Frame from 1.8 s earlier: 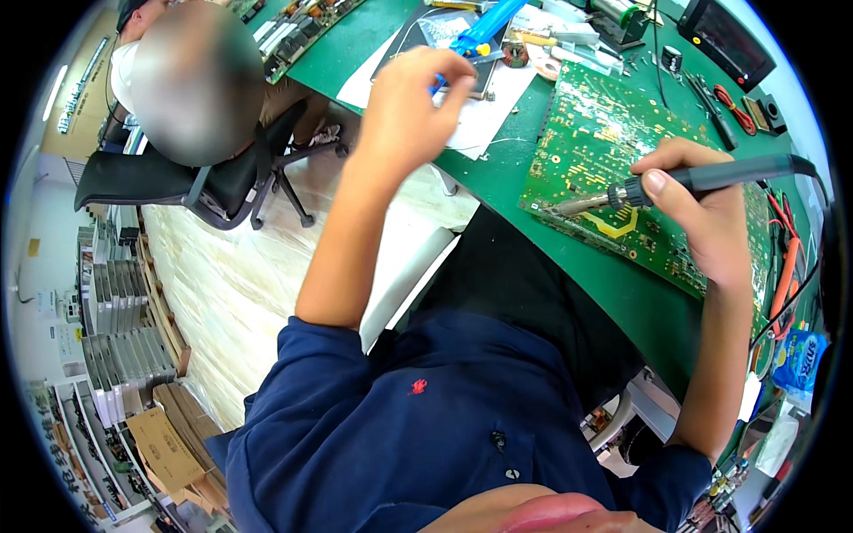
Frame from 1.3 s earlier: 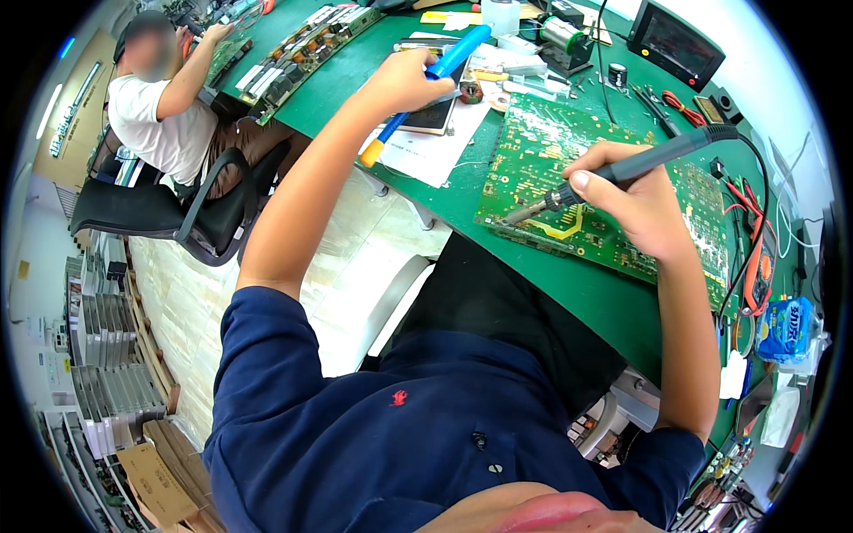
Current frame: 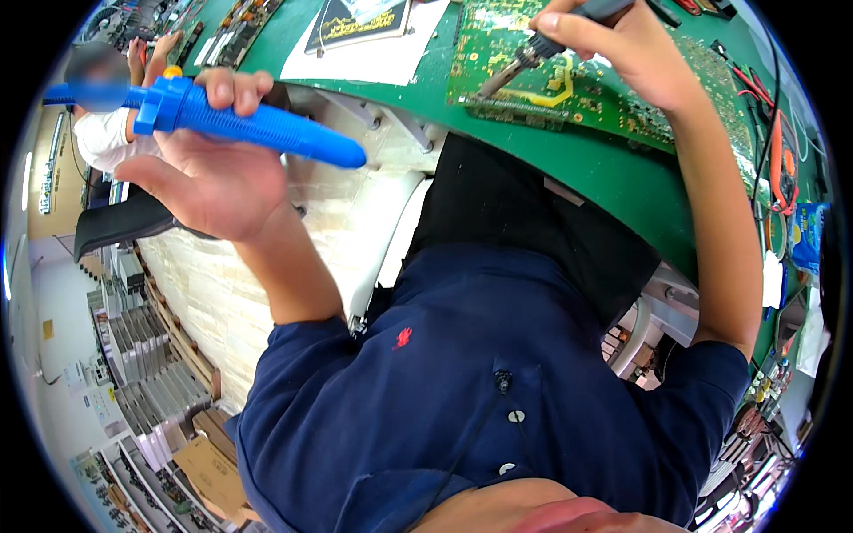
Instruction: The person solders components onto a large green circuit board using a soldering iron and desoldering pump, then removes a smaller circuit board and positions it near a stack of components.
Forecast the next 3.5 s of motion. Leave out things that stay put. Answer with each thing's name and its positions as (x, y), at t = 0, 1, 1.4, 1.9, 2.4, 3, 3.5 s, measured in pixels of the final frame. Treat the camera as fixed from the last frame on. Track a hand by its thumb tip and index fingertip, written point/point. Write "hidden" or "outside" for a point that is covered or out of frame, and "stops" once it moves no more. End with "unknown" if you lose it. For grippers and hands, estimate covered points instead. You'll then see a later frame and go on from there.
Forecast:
black soldering iron: (566, 29) (525, 63) (527, 62) (548, 42) (546, 47) (553, 41) (556, 47)
blue desoldering pump: (187, 109) (235, 134) (257, 139) (292, 189) (334, 159) (258, 202) (216, 172)
left hand: (108, 213)/(167, 64) (146, 167)/(211, 133) (163, 177)/(244, 142) (220, 278)/(188, 160) (282, 309)/(298, 176) (196, 314)/(218, 203) (142, 221)/(188, 173)

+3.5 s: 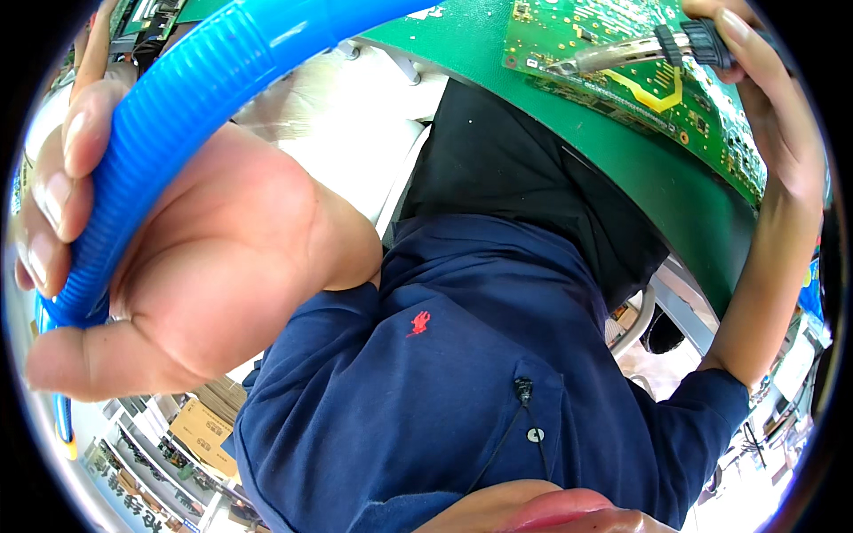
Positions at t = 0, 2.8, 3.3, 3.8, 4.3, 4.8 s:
blue desoldering pump: (93, 253) (126, 194) (77, 199) outside (551, 53) (569, 84)
left hand: (45, 369)/(50, 298) (56, 318)/(105, 270) unknown

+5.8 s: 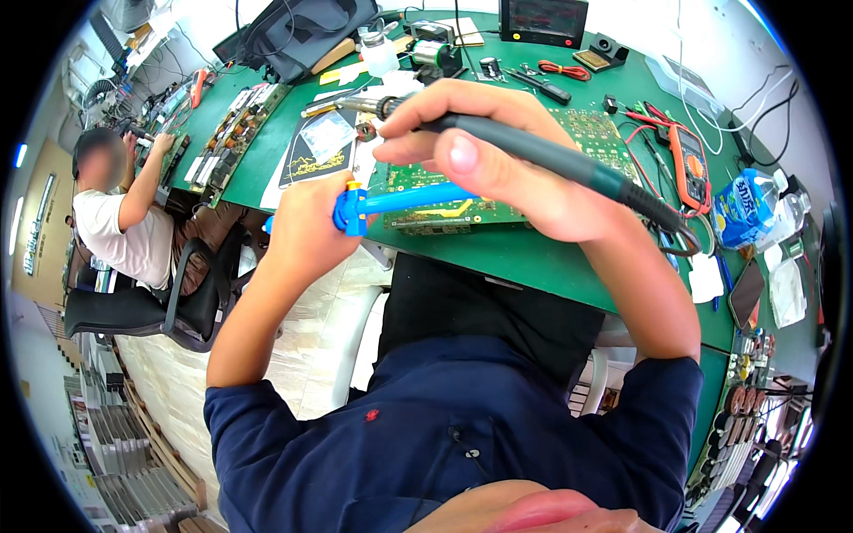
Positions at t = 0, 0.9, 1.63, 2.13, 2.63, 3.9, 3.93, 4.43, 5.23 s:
black soldering iron: (486, 133) (445, 163) (455, 118) (457, 142) (402, 198) (418, 250) (412, 252) (591, 131) (628, 44)
blue desoldering pump: (349, 211) (402, 197) (357, 211) (379, 255) (366, 264) (443, 279) (442, 279) (427, 276) (487, 326)
left hand: (373, 210)/(352, 200) (412, 189)/(414, 168) (387, 202)/(367, 189) (405, 258)/(389, 231) (403, 266)/(375, 257) (444, 266)/(447, 256) (445, 271)/(448, 258) (440, 269)/(416, 269) (478, 337)/(490, 306)
right hand: (426, 149)/(401, 141) (400, 212)/(419, 150) (419, 140)/(409, 102) (488, 143)/(412, 115) (404, 205)/(380, 158) (452, 270)/(444, 212) (443, 275)/(441, 217) (666, 124)/(587, 94) (624, 36)/(626, 41)

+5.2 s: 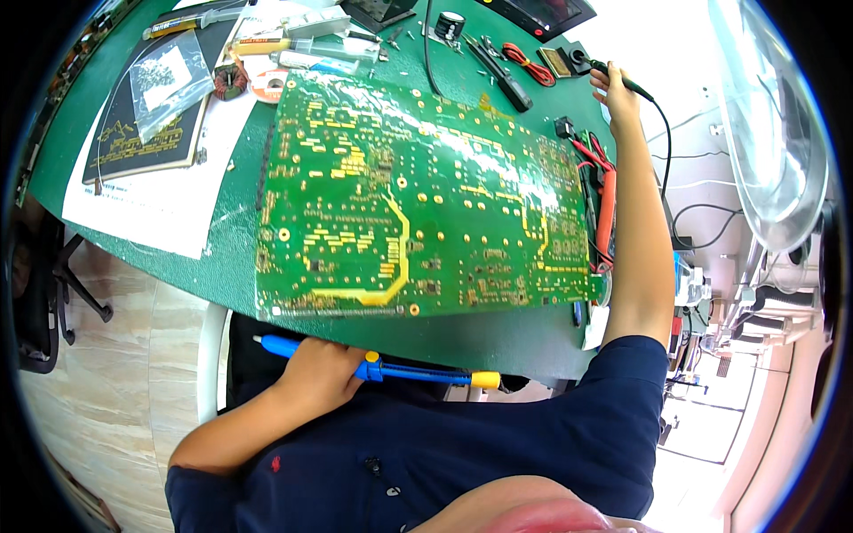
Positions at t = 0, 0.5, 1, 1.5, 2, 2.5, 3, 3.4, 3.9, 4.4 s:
black soldering iron: (608, 72) (590, 47) (606, 72) (591, 75) stops
blue desoldering pump: (367, 365) (359, 371) (359, 370) (360, 371) (371, 393) (381, 467) (436, 473) (566, 495) (567, 512) outside
left hand: (356, 375)/(369, 342) (346, 385)/(363, 349) (348, 383)/(367, 344) (348, 381)/(362, 344) (386, 418)/(375, 386) (409, 507)/(413, 459) outside/(460, 530) (402, 515)/(425, 461) (433, 525)/(449, 510) outside
right hand: (609, 63)/(603, 65) (576, 43)/(583, 49) (593, 65)/(592, 64) (578, 68)/(596, 70) (572, 94)/(568, 102) (652, 455)/(597, 410) (567, 436)/(503, 372) (671, 476)/(700, 444) (730, 475)/(702, 480) outside/(672, 527)

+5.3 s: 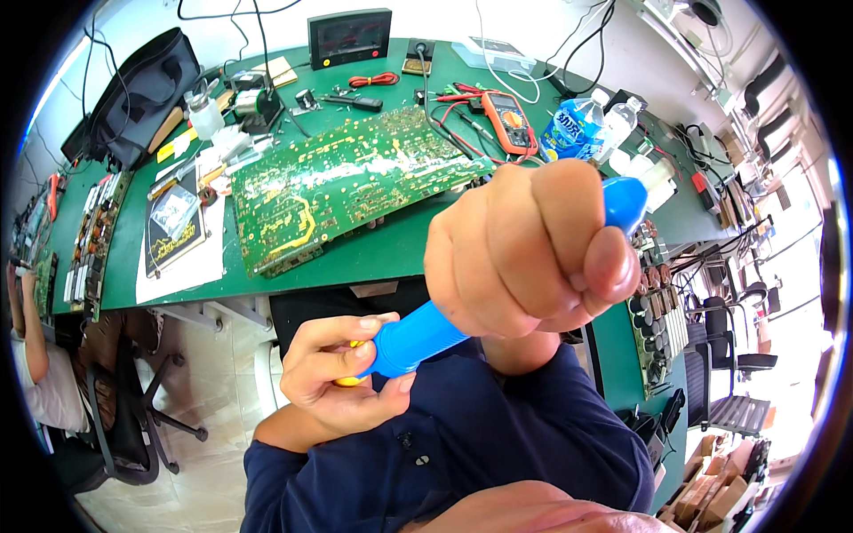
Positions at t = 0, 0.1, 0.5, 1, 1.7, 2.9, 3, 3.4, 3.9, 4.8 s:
blue desoldering pump: (420, 333) (418, 338) (404, 341) (395, 306) (400, 280) (187, 308) (178, 289) (169, 206) (197, 183) (189, 212)
left hand: (413, 372)/(371, 348) (415, 372)/(369, 349) (420, 369)/(359, 348) (371, 345)/(338, 301) (287, 375)/(269, 310) (172, 260)/(162, 231) (165, 255)/(161, 229) (168, 205)/(168, 184) (196, 190)/(192, 165) (214, 266)/(203, 250)
right hand: (638, 251)/(593, 269) (628, 262)/(593, 272) (591, 308)/(557, 291) (587, 204)/(553, 230) (585, 185)/(497, 195) (370, 310)/(360, 296) (380, 291)/(371, 280) (421, 195)/(413, 192) (437, 106)/(428, 108) (434, 31)/(436, 46)

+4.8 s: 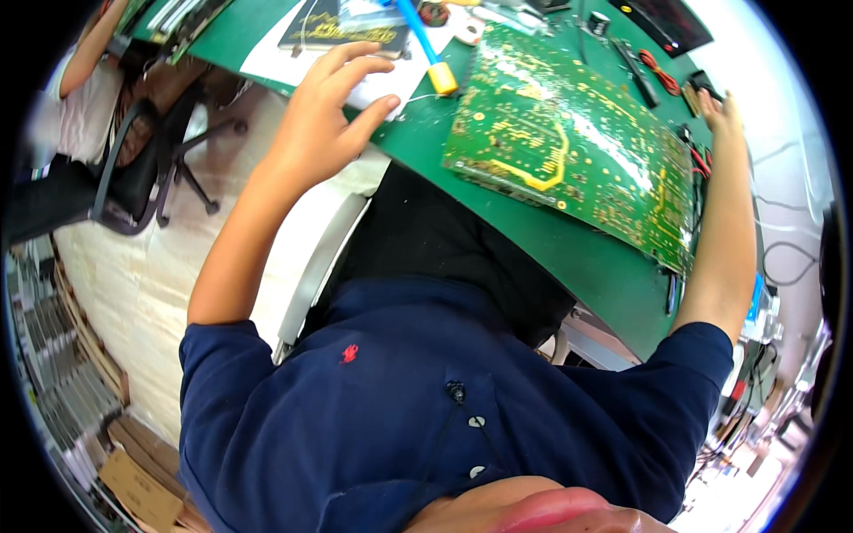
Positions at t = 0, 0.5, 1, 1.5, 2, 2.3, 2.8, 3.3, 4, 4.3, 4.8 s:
black soldering iron: (713, 93) (759, 111) (765, 145) (768, 209) (674, 136) (658, 132) (640, 139) (657, 165) (662, 151) (685, 216) (614, 257)
piece of solder wire: (416, 99) (419, 87) hidden hidden hidden (414, 142) (418, 133) (428, 143) (417, 140) (421, 141) (420, 152)
left hand: (389, 98)/(389, 68) (393, 93)/(400, 85) (409, 93)/(407, 96) (436, 148)/(422, 130) (386, 104)/(394, 86) (392, 138)/(398, 121) (388, 138)/(398, 120) (402, 147)/(418, 125) (389, 152)/(396, 127) (392, 155)/(399, 131) (399, 166)/(405, 141)
right hand: (726, 88)/(714, 96) (777, 125)/(770, 125) unknown

